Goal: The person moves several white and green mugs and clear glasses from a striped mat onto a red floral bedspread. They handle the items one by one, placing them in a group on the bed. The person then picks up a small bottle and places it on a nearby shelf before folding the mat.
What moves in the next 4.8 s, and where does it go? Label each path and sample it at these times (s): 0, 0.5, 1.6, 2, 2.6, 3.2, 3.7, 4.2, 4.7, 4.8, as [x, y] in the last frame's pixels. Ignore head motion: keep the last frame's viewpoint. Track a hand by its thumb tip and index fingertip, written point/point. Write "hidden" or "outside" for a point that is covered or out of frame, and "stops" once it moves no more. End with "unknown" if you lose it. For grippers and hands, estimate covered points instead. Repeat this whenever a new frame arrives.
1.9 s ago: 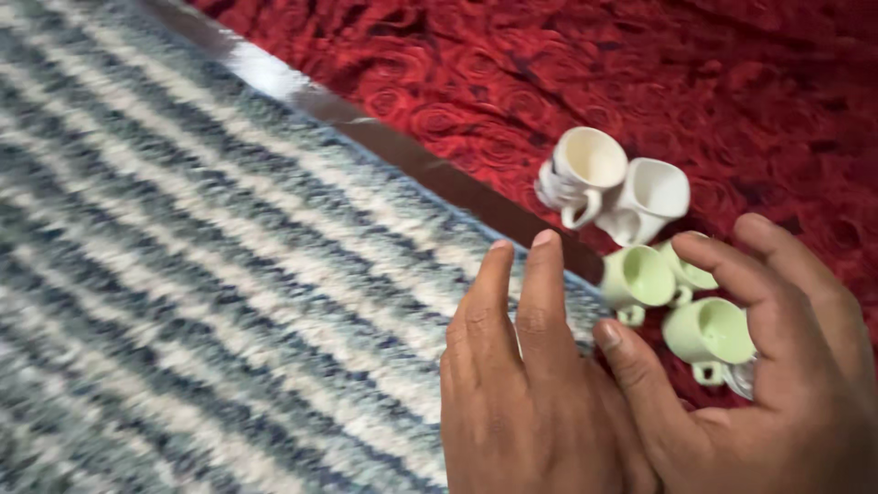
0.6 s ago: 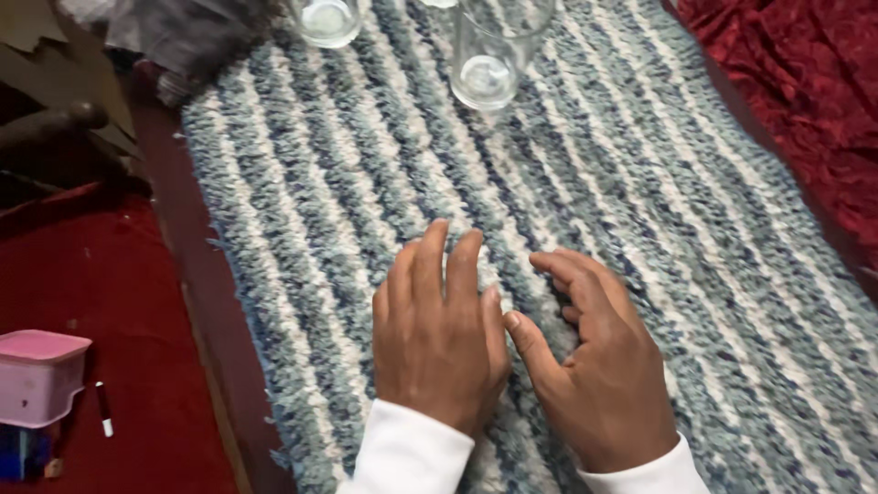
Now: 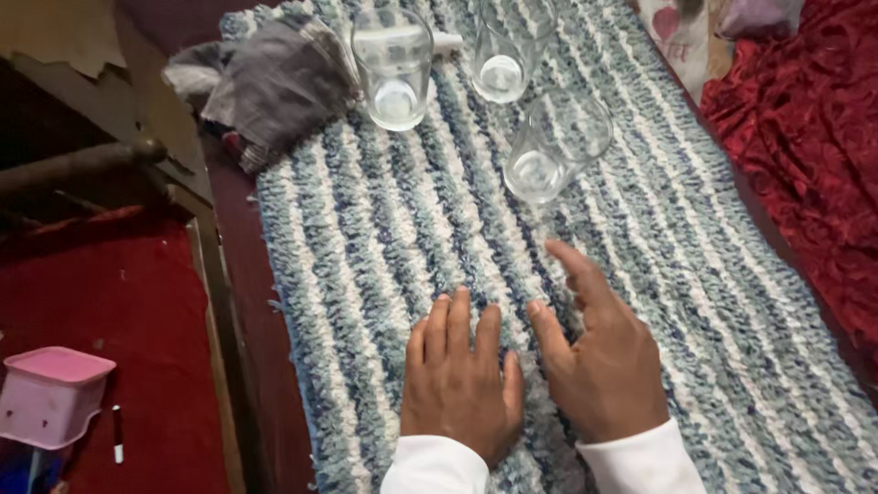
clear drinking glass: [556, 147] [556, 147] [577, 194] [619, 262] [793, 443] outside outside outside outside outside
left hand: [512, 360]/[488, 305] [506, 356]/[485, 305] [507, 350]/[489, 301] [512, 350]/[495, 305] [562, 373]/[530, 320] outside outside outside outside outside
right hand: [535, 308]/[557, 246] [538, 215]/[593, 127] [568, 241]/[578, 225] [612, 315]/[633, 305] outside outside outside outside outside outside

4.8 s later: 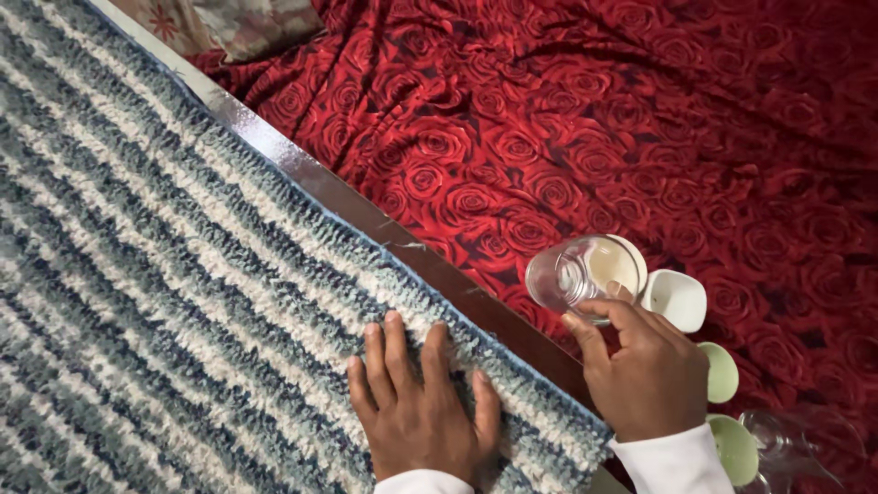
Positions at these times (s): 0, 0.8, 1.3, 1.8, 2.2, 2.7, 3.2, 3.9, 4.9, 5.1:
clear drinking glass: [583, 279] [541, 238] [534, 228] [527, 231] [509, 230] stops
left hand: [476, 372]/[433, 326] [477, 373]/[432, 327] [476, 371]/[433, 326] [475, 374]/[431, 325] [467, 368]/[424, 323] [444, 357]/[417, 322] [427, 375]/[400, 329] [5, 470]/outside outside outside
right hand: [574, 319]/[592, 310] [538, 264]/[548, 258] [531, 253]/[541, 251] [513, 254]/[535, 227] [507, 253]/[535, 220] [436, 352]/[441, 342] [425, 376]/[424, 359] [399, 389]/[420, 359] [36, 433]/[57, 328] outside

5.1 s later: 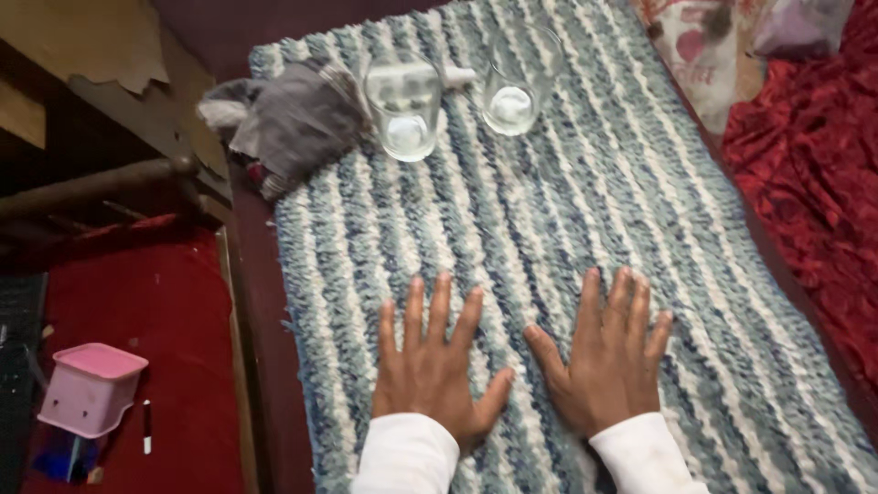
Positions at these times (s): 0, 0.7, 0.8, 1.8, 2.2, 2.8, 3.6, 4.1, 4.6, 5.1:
clear drinking glass: [403, 106] [403, 106] [403, 106] [436, 137] [514, 227] [718, 430] outside outside outside outside
left hand: [506, 368]/[473, 278] [498, 372]/[458, 284] [501, 374]/[461, 286] [498, 365]/[460, 277] [504, 369]/[472, 280] [522, 388]/[489, 306] [565, 415]/[514, 349] outside outside outside
right hand: [531, 330]/[600, 271] [417, 212]/[460, 134] [403, 189]/[451, 109] [418, 172]/[444, 165] [504, 284]/[528, 272] outside outside outside outside outside

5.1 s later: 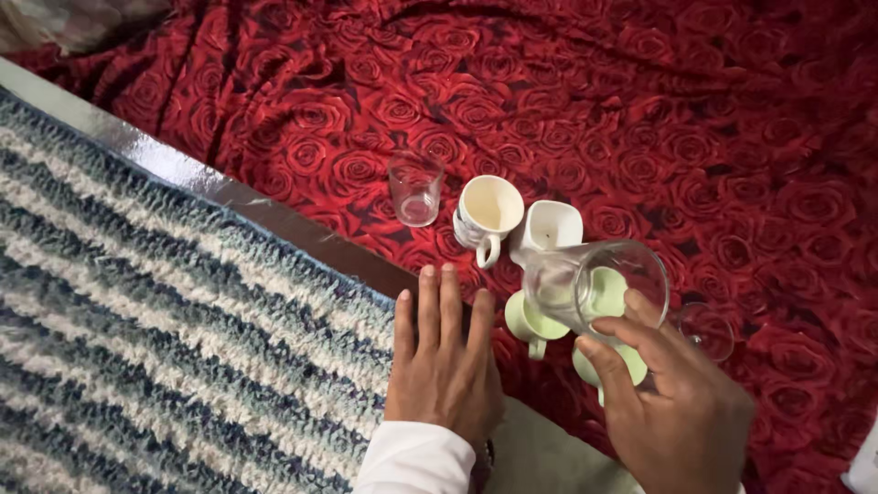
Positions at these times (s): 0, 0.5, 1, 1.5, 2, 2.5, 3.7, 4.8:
clear drinking glass: [595, 290] [614, 240] [616, 207] [599, 212] [606, 210] stops
left hand: [486, 343]/[478, 285] [472, 339]/[467, 299] [478, 322]/[471, 305] [482, 318]/[475, 299] [505, 323]/[477, 264] [460, 305]/[432, 263] outside outside
right hand: [583, 337]/[603, 324] [609, 269]/[626, 258] [616, 220]/[625, 215] [597, 231]/[611, 212] [554, 253]/[614, 199] [429, 362]/[452, 299] outside/[221, 412] outside

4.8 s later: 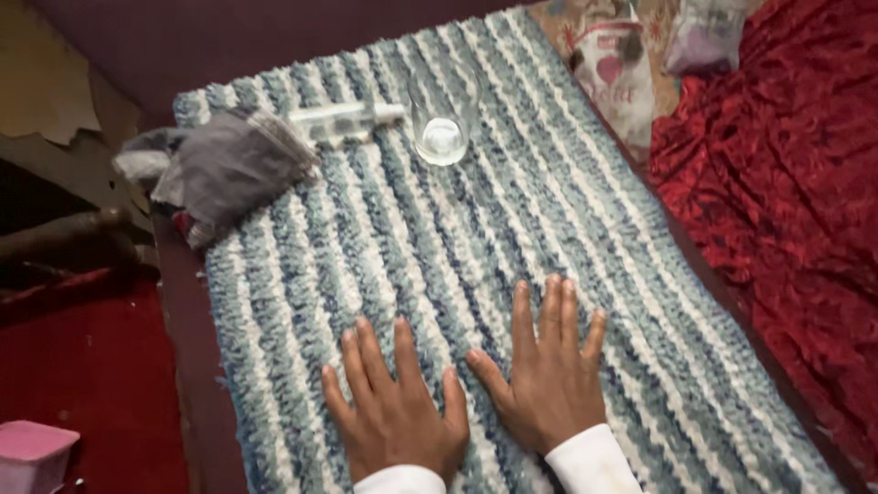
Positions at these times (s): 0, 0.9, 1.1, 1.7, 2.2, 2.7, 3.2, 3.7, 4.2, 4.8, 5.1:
clear drinking glass: [443, 114] [443, 114] [456, 136] [501, 253] [581, 364] outside outside outside outside outside outside
left hand: [445, 371]/[394, 315] [447, 376]/[399, 319] [448, 377]/[397, 312] [444, 371]/[395, 319] [460, 378]/[411, 325] [500, 411]/[457, 353] outside/[715, 476] outside outside outside outside
right hand: [472, 353]/[527, 283] [425, 163]/[455, 110] [428, 171]/[453, 154] [482, 298]/[504, 281] [563, 426]/[586, 406] outside outside outside outside outside outside

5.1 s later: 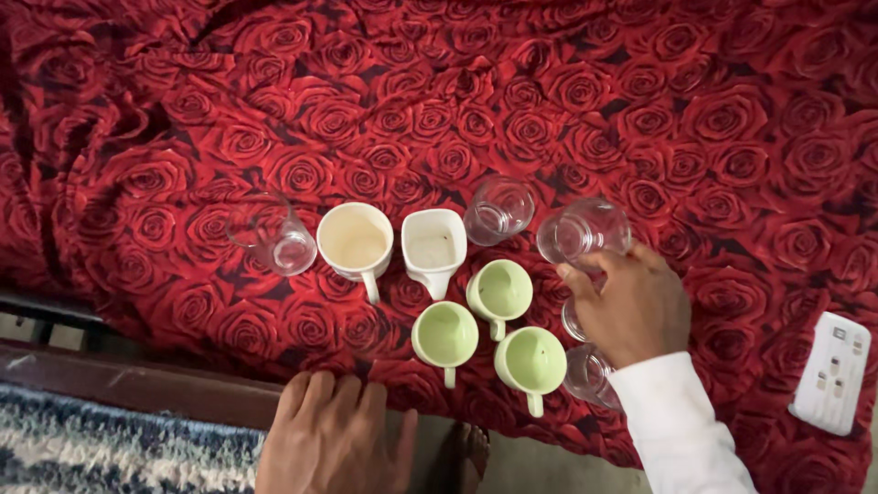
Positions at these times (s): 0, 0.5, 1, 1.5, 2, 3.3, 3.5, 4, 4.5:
left hand: [408, 419]/[374, 403] [417, 428]/[377, 413] [458, 459]/[398, 430] outside outside outside outside outside outside
right hand: [563, 271]/[587, 263] [563, 272]/[586, 251] [564, 371]/[610, 307] outside outside outside outside outside outside

